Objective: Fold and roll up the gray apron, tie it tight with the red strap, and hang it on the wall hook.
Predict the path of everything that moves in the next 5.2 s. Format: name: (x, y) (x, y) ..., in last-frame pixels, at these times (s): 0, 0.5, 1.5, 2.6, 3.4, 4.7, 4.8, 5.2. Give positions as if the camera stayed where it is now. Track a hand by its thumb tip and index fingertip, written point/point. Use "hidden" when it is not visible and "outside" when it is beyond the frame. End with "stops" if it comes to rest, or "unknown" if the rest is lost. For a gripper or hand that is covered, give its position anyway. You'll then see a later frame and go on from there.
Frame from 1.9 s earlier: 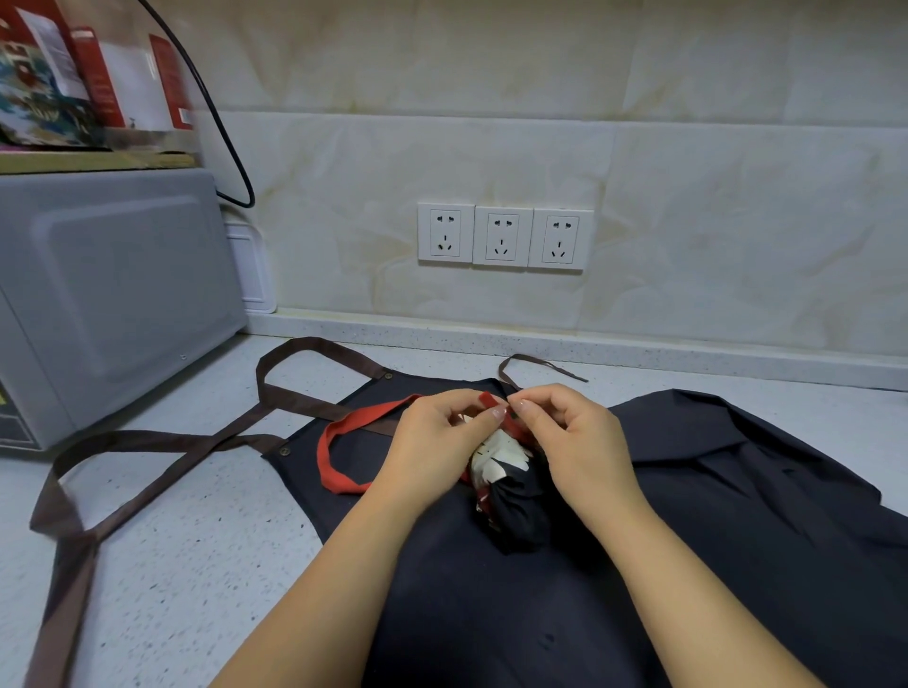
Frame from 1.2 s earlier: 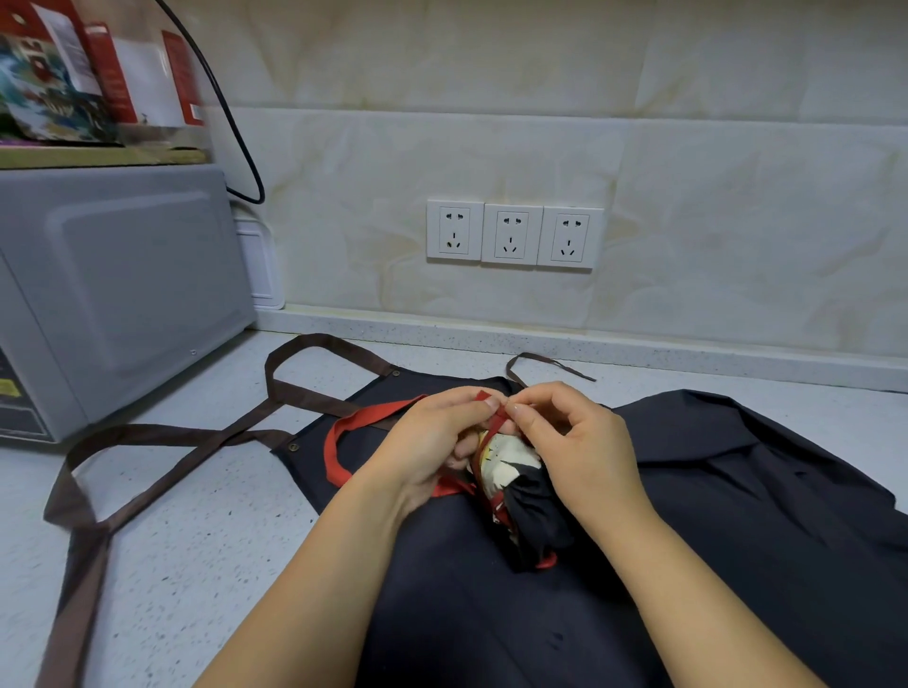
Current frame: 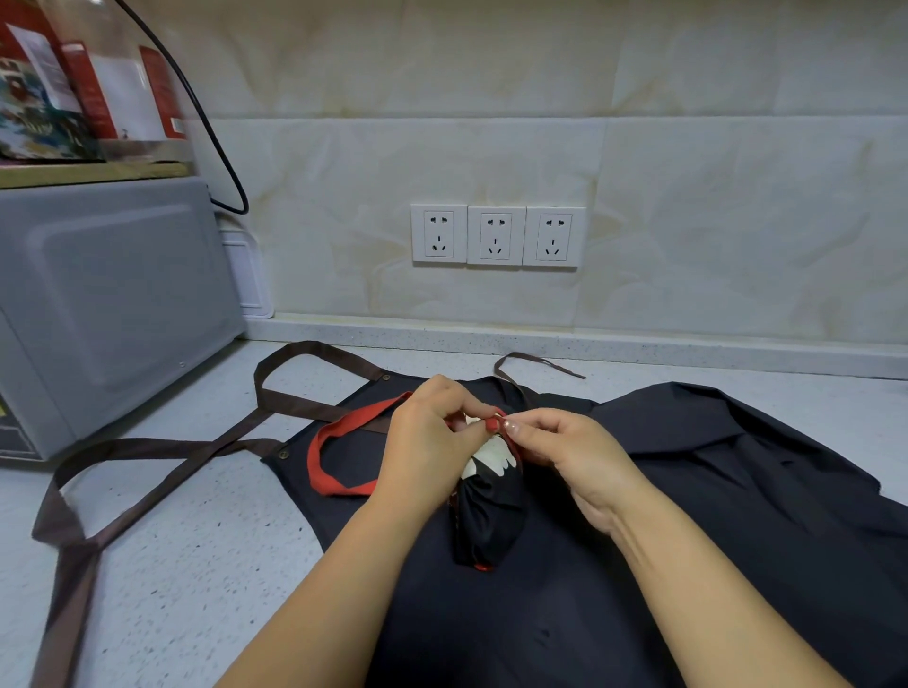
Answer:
gray daisy-print apron with red straps: (490, 479) (492, 469) (491, 479) (570, 415) (509, 453) outside outside hidden
left hand: (494, 422)/(497, 419) (476, 422)/(471, 431) (490, 420)/(459, 444) (367, 367)/(378, 387) (461, 347)/(464, 352) outside unknown
right hand: (504, 425)/(494, 426) (527, 435)/(522, 439) (511, 425)/(542, 459) (560, 411)/(577, 358) (433, 373)/(419, 307) outside unknown

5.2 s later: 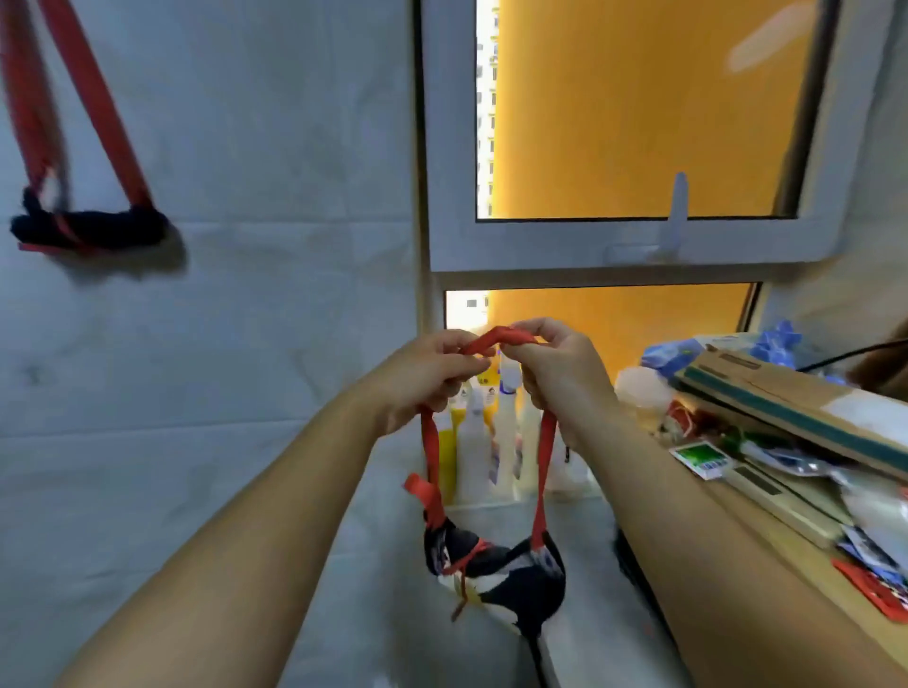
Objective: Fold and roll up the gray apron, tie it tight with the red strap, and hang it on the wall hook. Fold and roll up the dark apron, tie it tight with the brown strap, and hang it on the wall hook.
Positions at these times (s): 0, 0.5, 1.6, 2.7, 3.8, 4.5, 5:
gray daisy-print apron with red straps: (497, 575) (258, 442) (212, 239) (199, 256) hidden hidden hidden
left hand: (472, 360)/(481, 352) (224, 222)/(214, 202) outside (166, 49)/(184, 10) outside unknown
right hand: (490, 343)/(487, 331) (311, 223)/(292, 204) outside (183, 53)/(192, 21) outside unknown

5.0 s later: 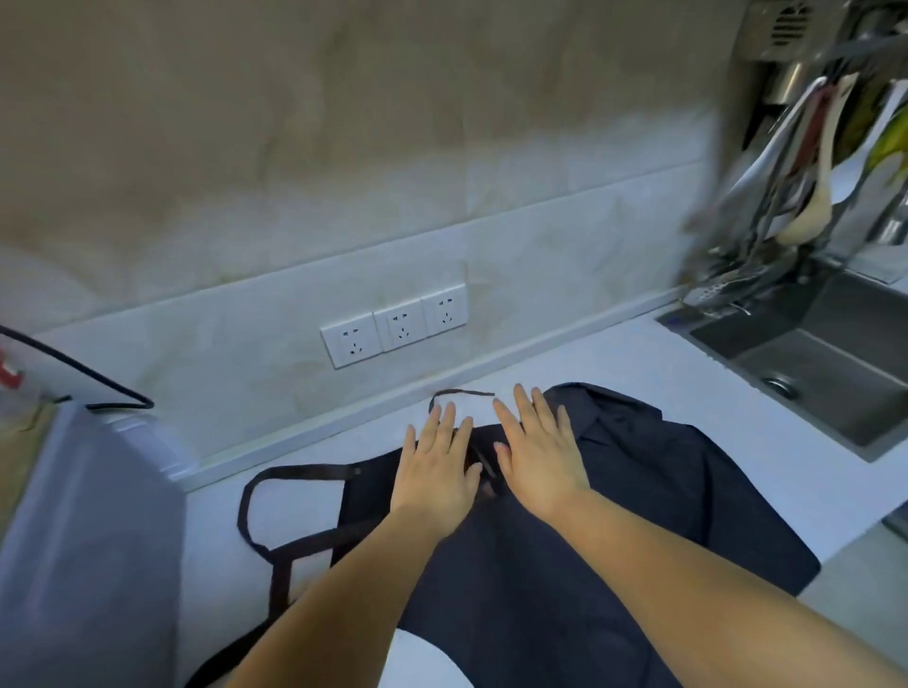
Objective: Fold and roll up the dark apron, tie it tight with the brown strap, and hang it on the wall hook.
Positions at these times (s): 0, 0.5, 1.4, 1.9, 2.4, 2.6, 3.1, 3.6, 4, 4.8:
dark apron with brown straps: (532, 546) (532, 546) (528, 514) (524, 540) (543, 538) (553, 532) (526, 529) (531, 537) (559, 532) (558, 529)
left hand: (481, 460)/(469, 413) (525, 523)/(511, 478) (498, 470)/(458, 451) (487, 480)/(454, 466) (492, 493)/(477, 466) (561, 474)/(566, 454) (589, 450)/(557, 433) (590, 455)/(585, 441) (552, 467)/(548, 471) (560, 463)/(535, 443)
right hand: (502, 440)/(504, 397) (568, 502)/(574, 463) (534, 498)/(535, 477) (529, 497)/(520, 468) (626, 405)/(627, 387) (603, 397)/(600, 386) (660, 375)/(651, 376) (599, 423)/(597, 429) (643, 410)/(656, 395) (626, 397)/(625, 381)

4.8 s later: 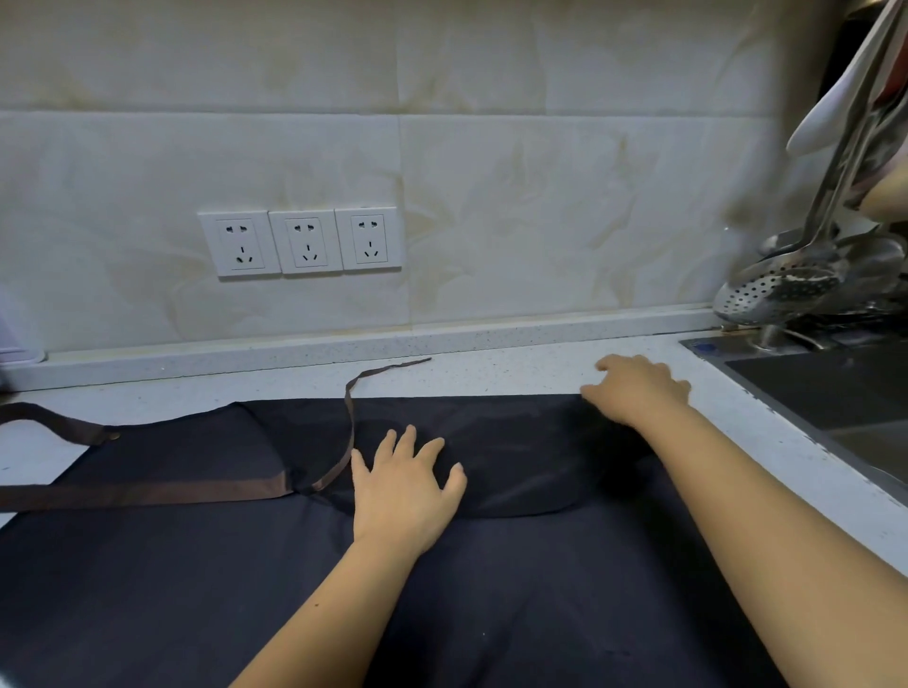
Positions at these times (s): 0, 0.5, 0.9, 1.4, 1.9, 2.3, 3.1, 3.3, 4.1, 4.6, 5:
dark apron with brown straps: (426, 560) (452, 561) (389, 563) (395, 603) (377, 553) (350, 601) (340, 526) (337, 545) (351, 524) (350, 521) (347, 503)
left hand: (455, 458)/(438, 428) (455, 455)/(440, 427) (286, 459)/(258, 447) (329, 523)/(338, 492) (321, 502)/(320, 471) (301, 594)/(321, 542) (272, 534)/(280, 543) (266, 573)/(295, 582) (168, 466)/(197, 472) (243, 562)/(204, 525) (168, 528)/(175, 465)
right hand: (589, 395)/(597, 379) (483, 463)/(508, 429) (477, 450)/(499, 419) (413, 490)/(404, 474) (337, 596)/(371, 515) (286, 607)/(327, 566) (293, 527)/(334, 468) (415, 585)/(426, 552) (366, 463)/(375, 453) (419, 493)/(426, 490) (417, 458)/(426, 450)

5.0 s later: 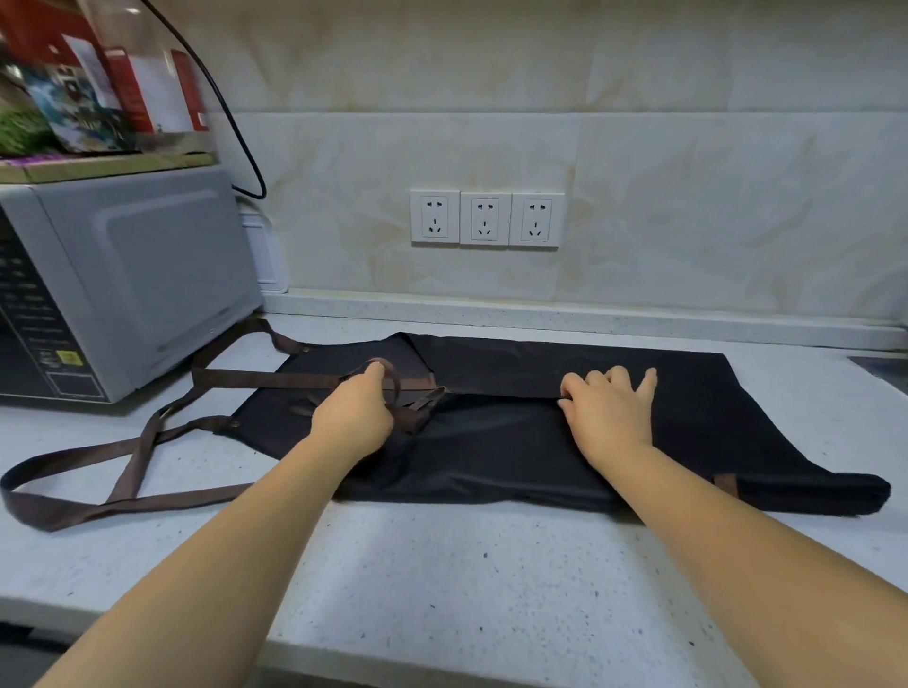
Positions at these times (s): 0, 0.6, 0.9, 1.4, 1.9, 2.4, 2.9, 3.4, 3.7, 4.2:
dark apron with brown straps: (504, 418) (507, 423) (520, 421) (513, 416) (526, 414) (530, 436) (508, 443) (511, 440) (505, 439) (530, 441)
left hand: (383, 402)/(390, 362) (461, 403)/(435, 419) (480, 382)/(471, 354) (459, 333)/(464, 304) (513, 398)/(510, 372) (537, 453)/(524, 417) (479, 406)/(475, 383) (429, 349)/(405, 310) (348, 365)/(328, 312) (545, 464)/(530, 418)
right hand: (563, 397)/(570, 394) (611, 421)/(603, 413) (643, 402)/(643, 392) (662, 376)/(646, 360) (582, 406)/(598, 385) (584, 439)/(607, 415) (555, 434)/(572, 408) (556, 433)/(571, 406) (555, 433)/(570, 408) (572, 441)/(587, 413)

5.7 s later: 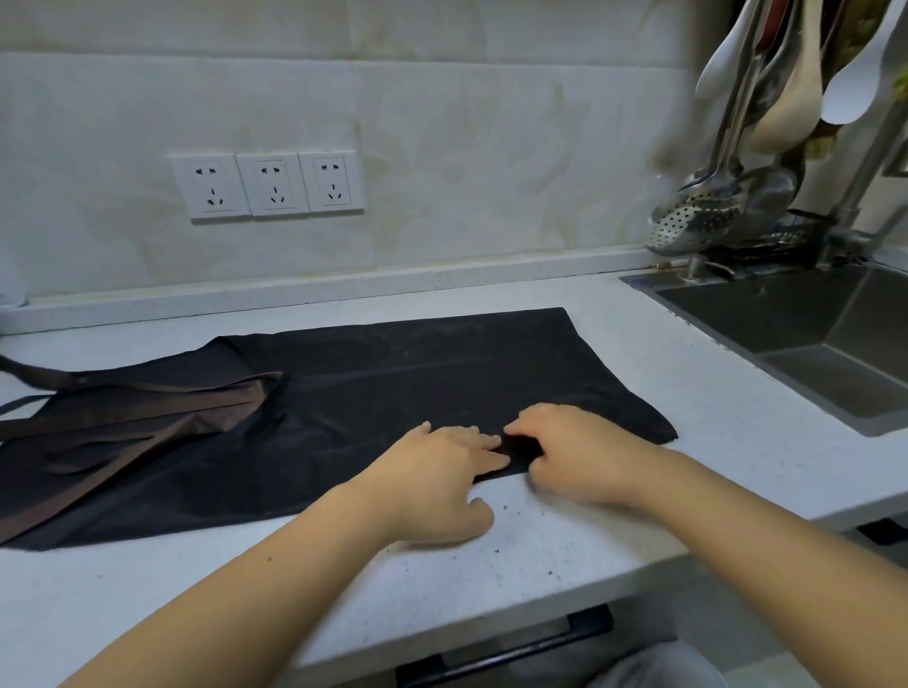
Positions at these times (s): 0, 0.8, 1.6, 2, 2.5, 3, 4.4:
dark apron with brown straps: (333, 411) (296, 404) (329, 417) (334, 415) (321, 416) (311, 414) (319, 417)
left hand: (482, 492)/(512, 442) (372, 438)/(395, 446) (451, 433)/(451, 400) (453, 434)/(452, 398) (339, 421)/(355, 386) (176, 397)/(161, 422) (3, 476)/(20, 443)
right hand: (537, 451)/(505, 438) (526, 427)/(492, 443) (539, 401)/(535, 383) (515, 395)/(558, 366) (356, 381)/(344, 380) (338, 384)/(359, 397) (350, 409)/(366, 404)

